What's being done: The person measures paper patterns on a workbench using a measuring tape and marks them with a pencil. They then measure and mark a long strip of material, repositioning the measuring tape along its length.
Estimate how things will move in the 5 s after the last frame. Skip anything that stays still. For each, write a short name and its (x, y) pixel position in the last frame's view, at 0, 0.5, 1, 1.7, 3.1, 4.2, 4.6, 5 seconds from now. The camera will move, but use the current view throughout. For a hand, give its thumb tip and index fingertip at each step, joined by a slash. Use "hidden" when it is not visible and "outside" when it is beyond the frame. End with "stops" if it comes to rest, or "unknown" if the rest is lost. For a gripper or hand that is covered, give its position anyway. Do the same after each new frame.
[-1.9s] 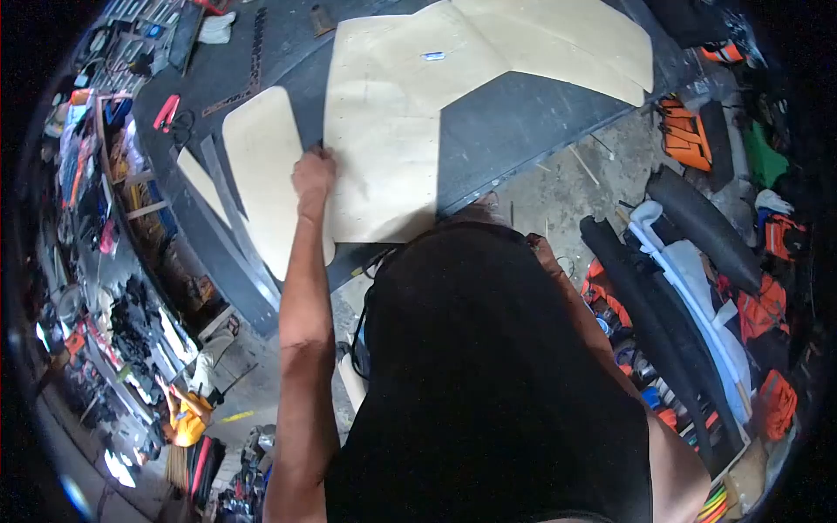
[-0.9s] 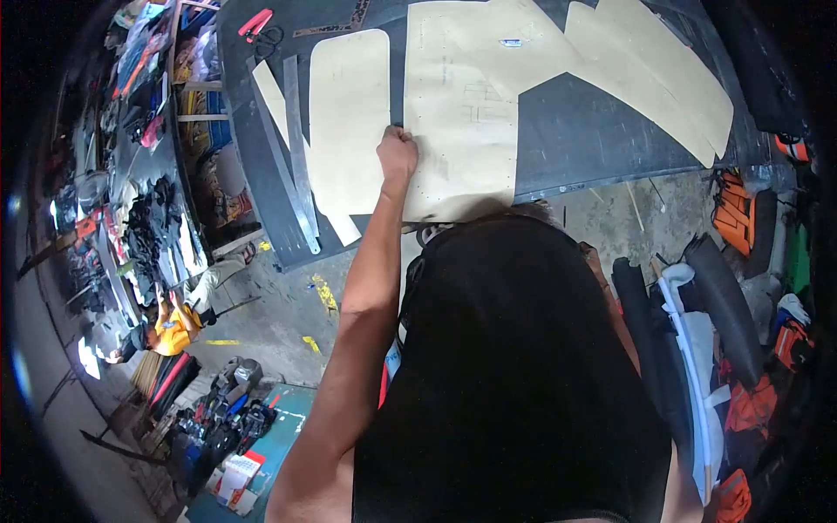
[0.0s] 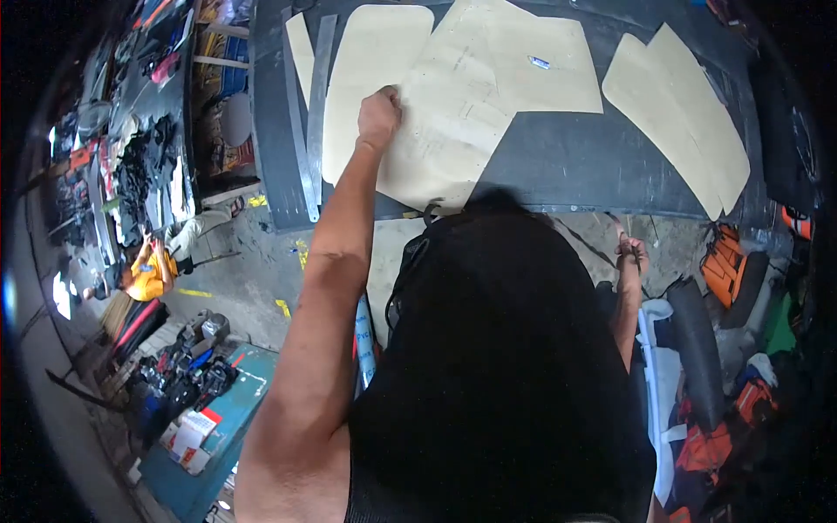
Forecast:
large paper pattern with handwritten notes: (451, 107) (471, 100) (464, 98) stops
small square paper pattern: (547, 65) (547, 65) (547, 65) (568, 75) (552, 133) stops
pink measuring tape: (619, 231) (620, 167) (577, 172) (606, 200) (563, 129) (529, 136) (529, 136) (558, 147)
green pencil: (638, 261) (647, 210) (610, 206) (633, 238) (596, 154) (562, 158) (564, 157) (610, 178)
left hand: (392, 102)/(394, 100) (410, 103)/(412, 96) (397, 113)/(395, 99) (546, 103)/(511, 82) (496, 157)/(491, 132) (527, 180)/(521, 142) (525, 179)/(519, 140) (532, 180)/(529, 140)
right hand: (626, 235)/(624, 242) (629, 178)/(627, 186) (590, 184)/(588, 191) (622, 215)/(621, 223) (577, 140)/(580, 140) (547, 141)/(554, 146) (549, 144)/(553, 147) (595, 165)/(596, 162)

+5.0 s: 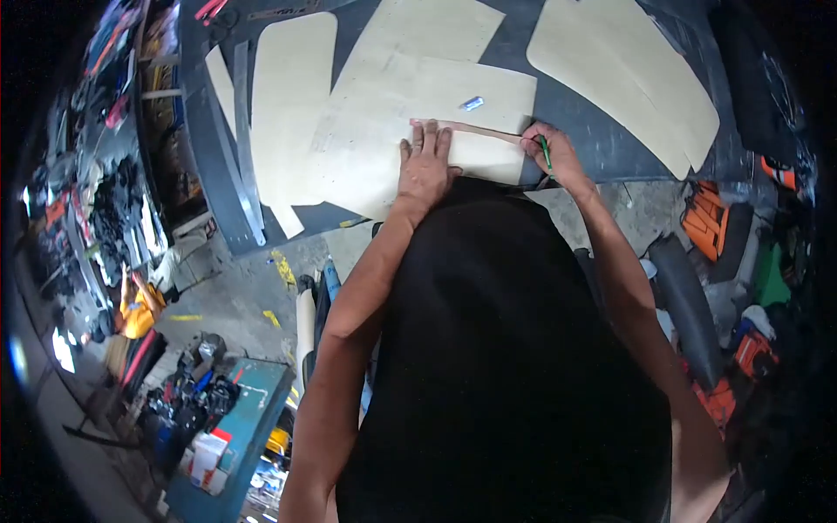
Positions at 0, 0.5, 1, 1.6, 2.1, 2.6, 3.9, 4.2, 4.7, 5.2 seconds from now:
pink measuring tape: (481, 131) (493, 132) (492, 133) (506, 138) (502, 143) (425, 150) (285, 85) stops
green pencil: (545, 153) (548, 161) (544, 162) (557, 166) (546, 163) (486, 167) (359, 91) (347, 88) stops
right hand: (527, 143)/(527, 139) (539, 140)/(542, 138) (536, 140)/(538, 137) (534, 150)/(535, 148) (517, 150)/(517, 146) (446, 158)/(445, 153) (342, 79)/(348, 78) (332, 73)/(336, 72) stops

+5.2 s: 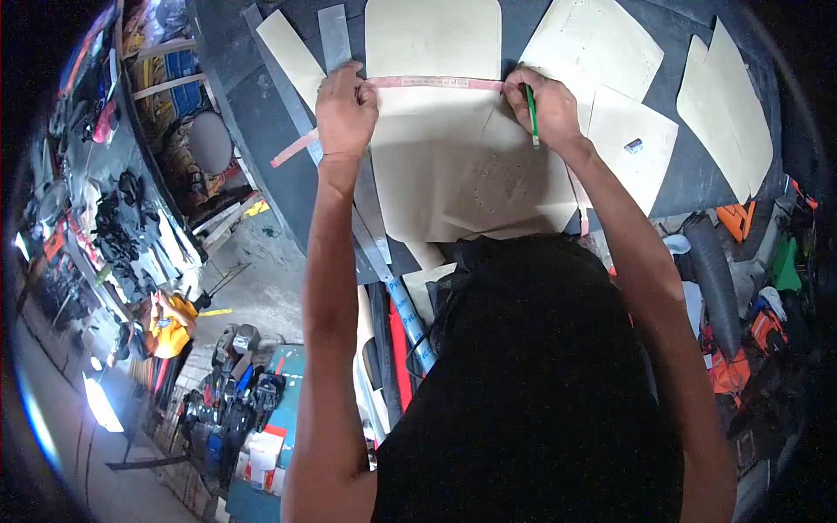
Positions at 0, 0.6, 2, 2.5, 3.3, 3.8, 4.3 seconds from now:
pink measuring tape: (438, 82) (406, 92) (432, 79) stops
green pencil: (532, 112) (539, 142) (539, 111) (541, 111) (534, 114) (531, 112) (533, 107)
left hand: (367, 83)/(361, 64) (483, 112)/(487, 81) (359, 79)/(356, 63) (357, 81)/(356, 66) (360, 79)/(358, 64) stops
right hand: (514, 88)/(512, 85) (497, 113)/(497, 107) (510, 86)/(515, 84) (514, 84)/(519, 84) (514, 88)/(513, 85) (509, 83)/(511, 80) (511, 82)/(516, 83)

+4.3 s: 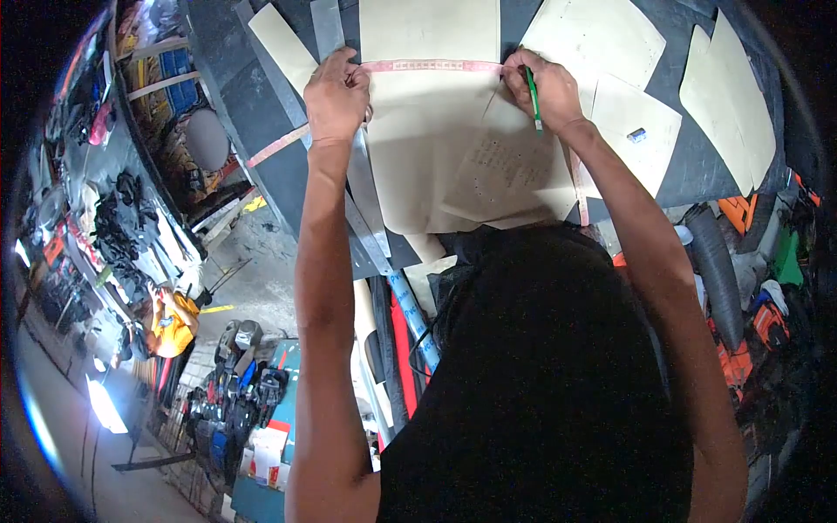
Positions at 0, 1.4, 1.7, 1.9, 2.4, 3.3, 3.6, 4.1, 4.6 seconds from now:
pink measuring tape: (434, 65) (666, 187) (712, 164) (719, 140) (717, 123) (712, 117) (714, 119) (724, 138) (725, 143)
green pencil: (534, 95) (681, 230) (718, 204) (733, 182) (742, 176) (742, 178) (746, 178) (753, 197) (753, 201)
left hand: (359, 70)/(351, 51) (668, 190)/(682, 167) (707, 161)/(714, 142) (712, 123)/(713, 102) (687, 77)/(684, 61) (678, 71)/(672, 55) (676, 72)/(674, 55) (666, 65)/(663, 50) (661, 61)/(659, 46)
right hand: (510, 70)/(515, 71) (677, 198)/(680, 193) (717, 179)/(718, 172) (727, 174)/(727, 158) (739, 166)/(737, 155) (738, 160)/(739, 148) (740, 162)/(743, 151) (752, 183)/(752, 180) (752, 189)/(752, 187)

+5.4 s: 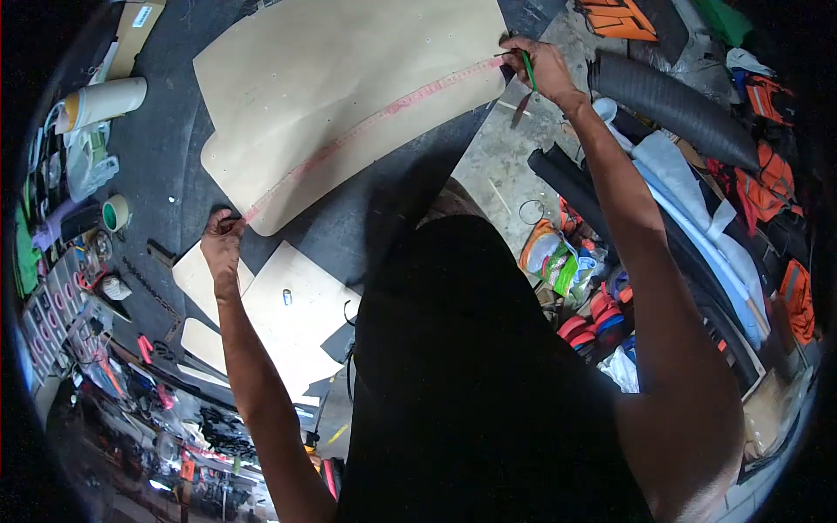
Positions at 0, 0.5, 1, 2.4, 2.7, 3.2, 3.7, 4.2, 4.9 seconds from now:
pink measuring tape: (371, 119) (372, 119) (371, 120) (371, 122) (367, 123) (366, 125) (364, 126) (331, 145) (305, 261)
green pencil: (528, 69) (533, 69) (538, 66) (542, 64) (542, 62) (542, 63) (541, 65) (530, 56) (537, 137)
left hand: (240, 222)/(230, 211) (240, 221)/(231, 211) (241, 223)/(231, 212) (241, 220)/(232, 212) (241, 221)/(233, 211) (241, 221)/(232, 210) (241, 220)/(232, 210) (243, 226)/(232, 217) (223, 362)/(210, 351)
right hand: (509, 55)/(503, 47) (511, 57)/(513, 54) (513, 54)/(515, 49) (516, 53)/(517, 53) (515, 55)/(518, 53) (514, 56)/(516, 54) (512, 55)/(514, 52) (527, 55)/(519, 47) (515, 127)/(511, 126)

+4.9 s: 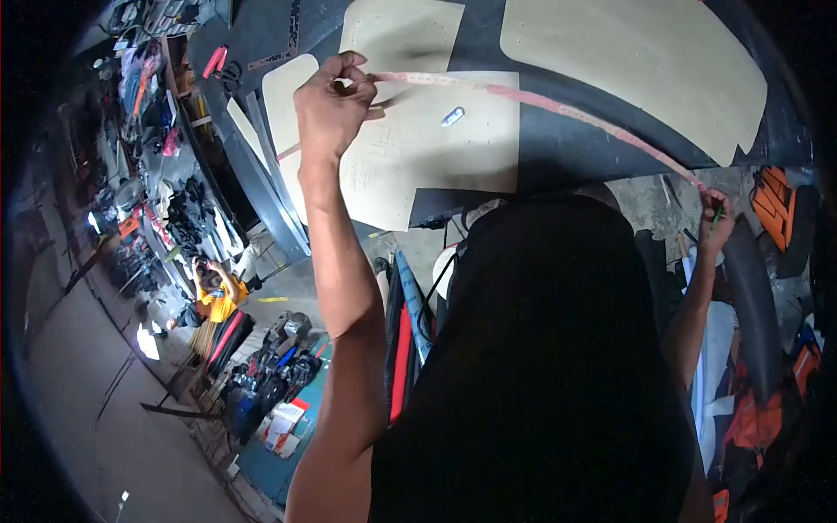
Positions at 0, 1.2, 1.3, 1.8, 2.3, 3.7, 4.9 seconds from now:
pink measuring tape: (543, 102) (542, 211) (552, 214) (523, 220) (456, 219) (431, 217) (415, 231)
green pencil: (718, 214) (691, 210) (690, 205) (680, 190) (659, 136) (586, 160) (515, 228)
left hand: (367, 83)/(365, 61) (428, 251)/(428, 238) (447, 271)/(448, 258) (462, 287)/(464, 274) (460, 291)/(458, 279) (481, 255)/(474, 241) (477, 251)/(475, 242)
right hand: (712, 195)/(710, 191) (686, 183)/(679, 179) (683, 169)/(676, 162) (653, 153)/(650, 148) (635, 110)/(633, 108) (551, 141)/(549, 135) (481, 247)/(490, 243)

